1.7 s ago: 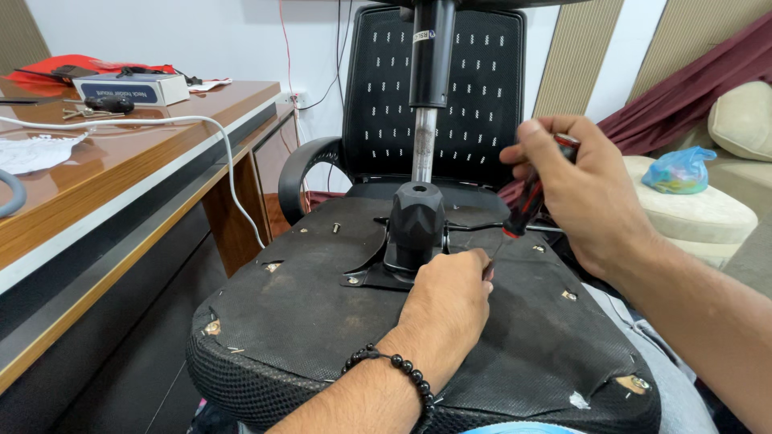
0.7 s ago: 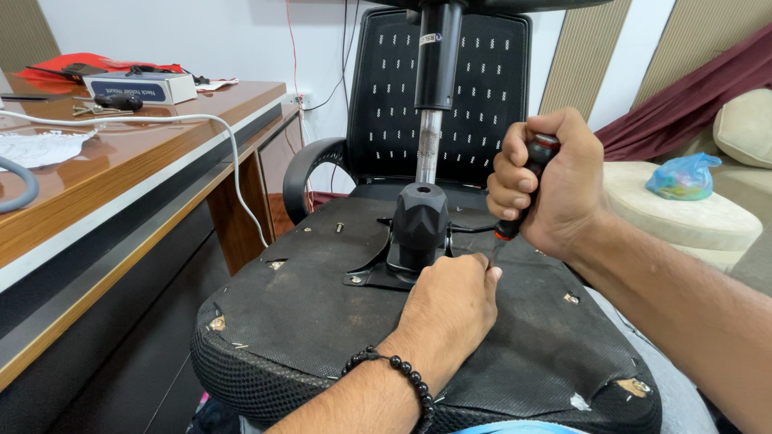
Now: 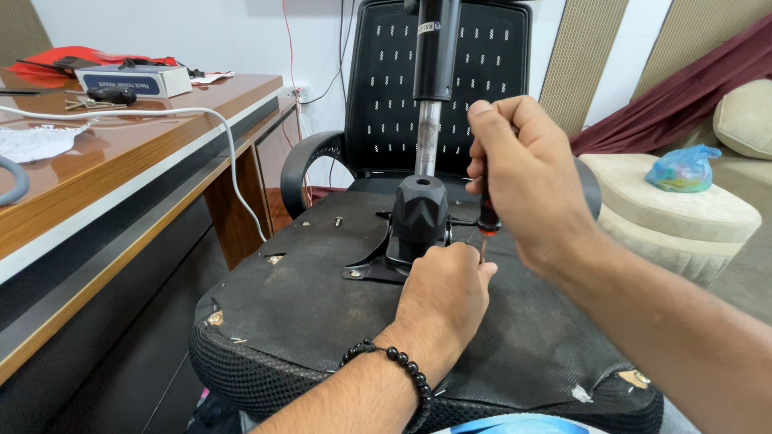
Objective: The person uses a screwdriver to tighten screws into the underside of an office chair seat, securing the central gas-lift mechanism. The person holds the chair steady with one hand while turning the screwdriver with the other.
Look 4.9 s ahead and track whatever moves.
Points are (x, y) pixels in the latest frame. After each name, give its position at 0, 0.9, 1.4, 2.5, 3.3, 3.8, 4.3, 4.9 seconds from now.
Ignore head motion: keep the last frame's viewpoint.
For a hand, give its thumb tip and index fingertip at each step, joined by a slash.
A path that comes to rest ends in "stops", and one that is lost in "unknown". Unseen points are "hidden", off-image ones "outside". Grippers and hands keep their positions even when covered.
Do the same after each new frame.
black and red screwdriver: (489, 203) (516, 194) (497, 200) (505, 192) (519, 196) (512, 196) (493, 193) (489, 211)
left hand: (498, 265)/(473, 281) (484, 276)/(474, 274) (490, 274)/(471, 267) (488, 274)/(476, 276) (492, 268)/(481, 276) stops
right hand: (477, 102)/(473, 131) (530, 108)/(530, 128) (492, 85)/(486, 131) (493, 88)/(529, 137) (518, 98)/(549, 145) (506, 92)/(529, 144) (494, 100)/(487, 137) (468, 101)/(470, 128)

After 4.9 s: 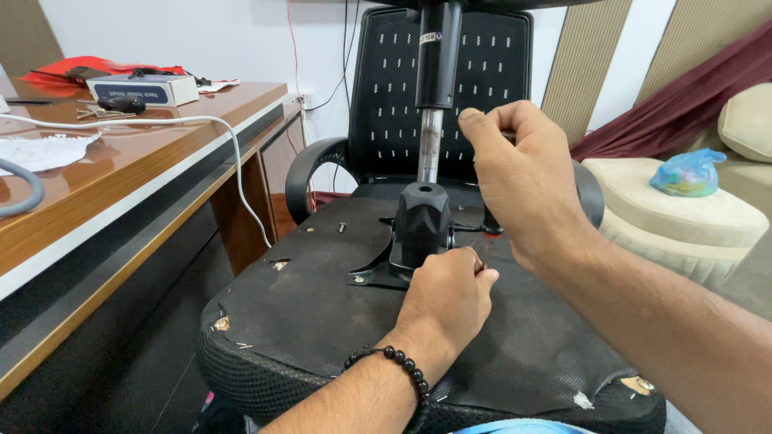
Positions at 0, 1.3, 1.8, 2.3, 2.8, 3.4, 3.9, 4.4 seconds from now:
black and red screwdriver: (491, 221) (511, 208) (510, 200) (491, 230) (475, 230) (502, 202) (497, 219) (520, 211)
right hand: (469, 114)/(471, 139) (513, 78)/(558, 137) (489, 83)/(491, 112) (483, 115)/(494, 140) (437, 133)/(457, 169) (499, 113)/(501, 146) (480, 96)/(486, 147) (540, 56)/(556, 132)

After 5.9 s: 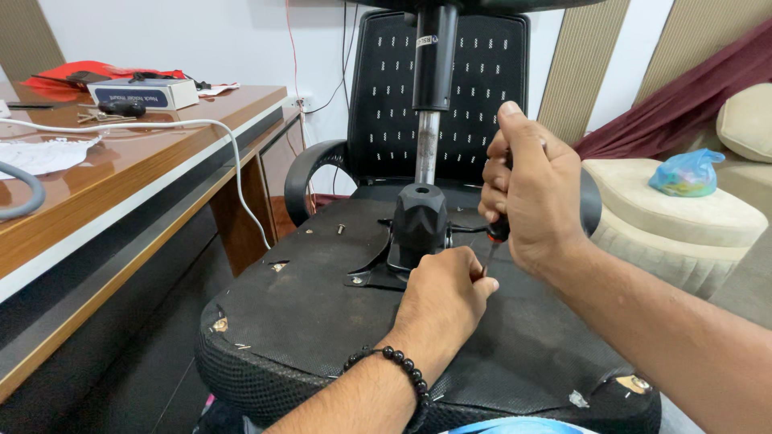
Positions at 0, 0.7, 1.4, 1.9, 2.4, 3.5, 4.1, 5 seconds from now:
black and red screwdriver: (501, 224) (511, 204) (497, 206) (493, 203) (483, 201) (488, 209) (508, 211) (502, 208)
left hand: (496, 285)/(475, 284) (494, 280)/(484, 285) (490, 287)/(477, 291) (484, 291)/(475, 284) (484, 292)/(474, 289) (479, 288)/(478, 282) (485, 285)/(479, 282) (488, 285)/(475, 285)
right hand: (511, 112)/(503, 156) (509, 129)/(514, 156) (514, 120)/(495, 160) (499, 115)/(498, 163) (485, 121)/(463, 159) (494, 109)/(489, 144) (556, 97)/(510, 154) (535, 111)/(500, 156)

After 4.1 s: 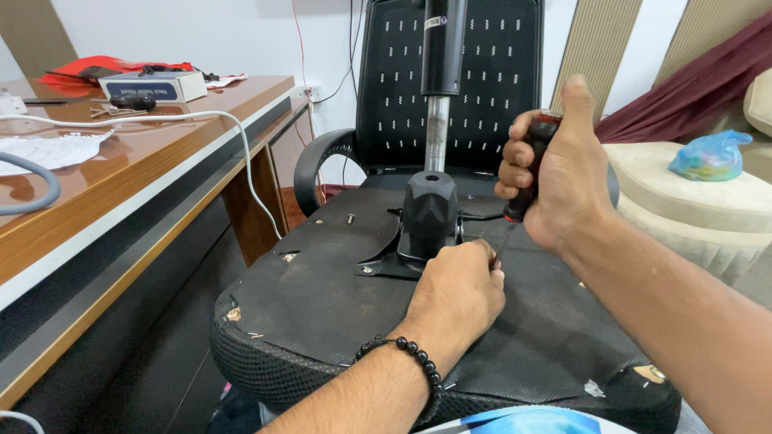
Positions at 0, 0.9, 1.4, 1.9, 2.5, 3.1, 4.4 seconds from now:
black and red screwdriver: (522, 195) (516, 193) (506, 225) (519, 196) (512, 191) (494, 191) (521, 193)
right hand: (575, 75)/(525, 136) (553, 90)/(515, 139) (554, 105)/(540, 138) (569, 104)/(521, 146) (552, 94)/(513, 131) (503, 90)/(491, 118) (532, 92)/(525, 128)

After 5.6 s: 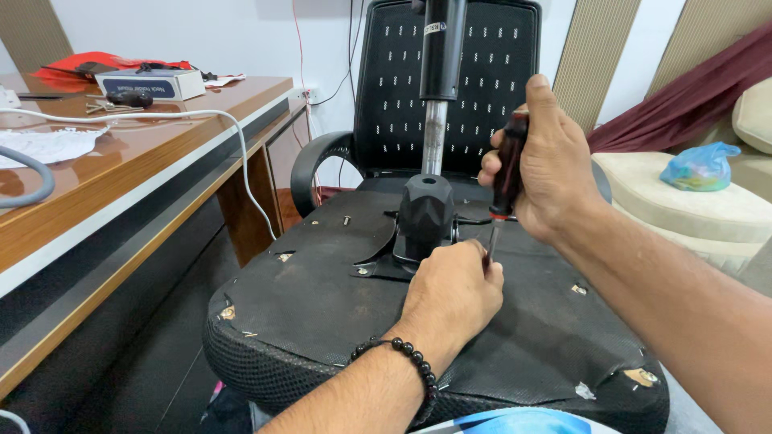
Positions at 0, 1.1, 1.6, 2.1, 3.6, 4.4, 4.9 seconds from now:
left hand: (497, 265)/(483, 272) (500, 266)/(483, 275) (495, 272)/(483, 273) (489, 278)/(483, 267) stops
right hand: (540, 76)/(520, 117) (535, 83)/(501, 145) (493, 98)/(485, 142) (540, 87)/(514, 143) (530, 91)/(497, 146) (543, 94)/(494, 145) (526, 98)/(491, 152)

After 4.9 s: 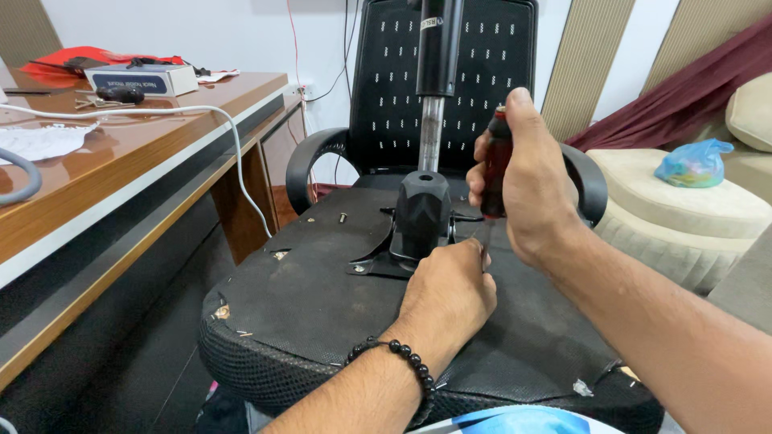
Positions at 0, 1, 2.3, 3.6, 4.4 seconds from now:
black and red screwdriver: (493, 189) (497, 191) (499, 186) (514, 186) (520, 186)
right hand: (526, 96)/(489, 150) (529, 94)/(496, 149) (524, 86)/(494, 137) (529, 91)/(509, 161) (539, 86)/(516, 154)

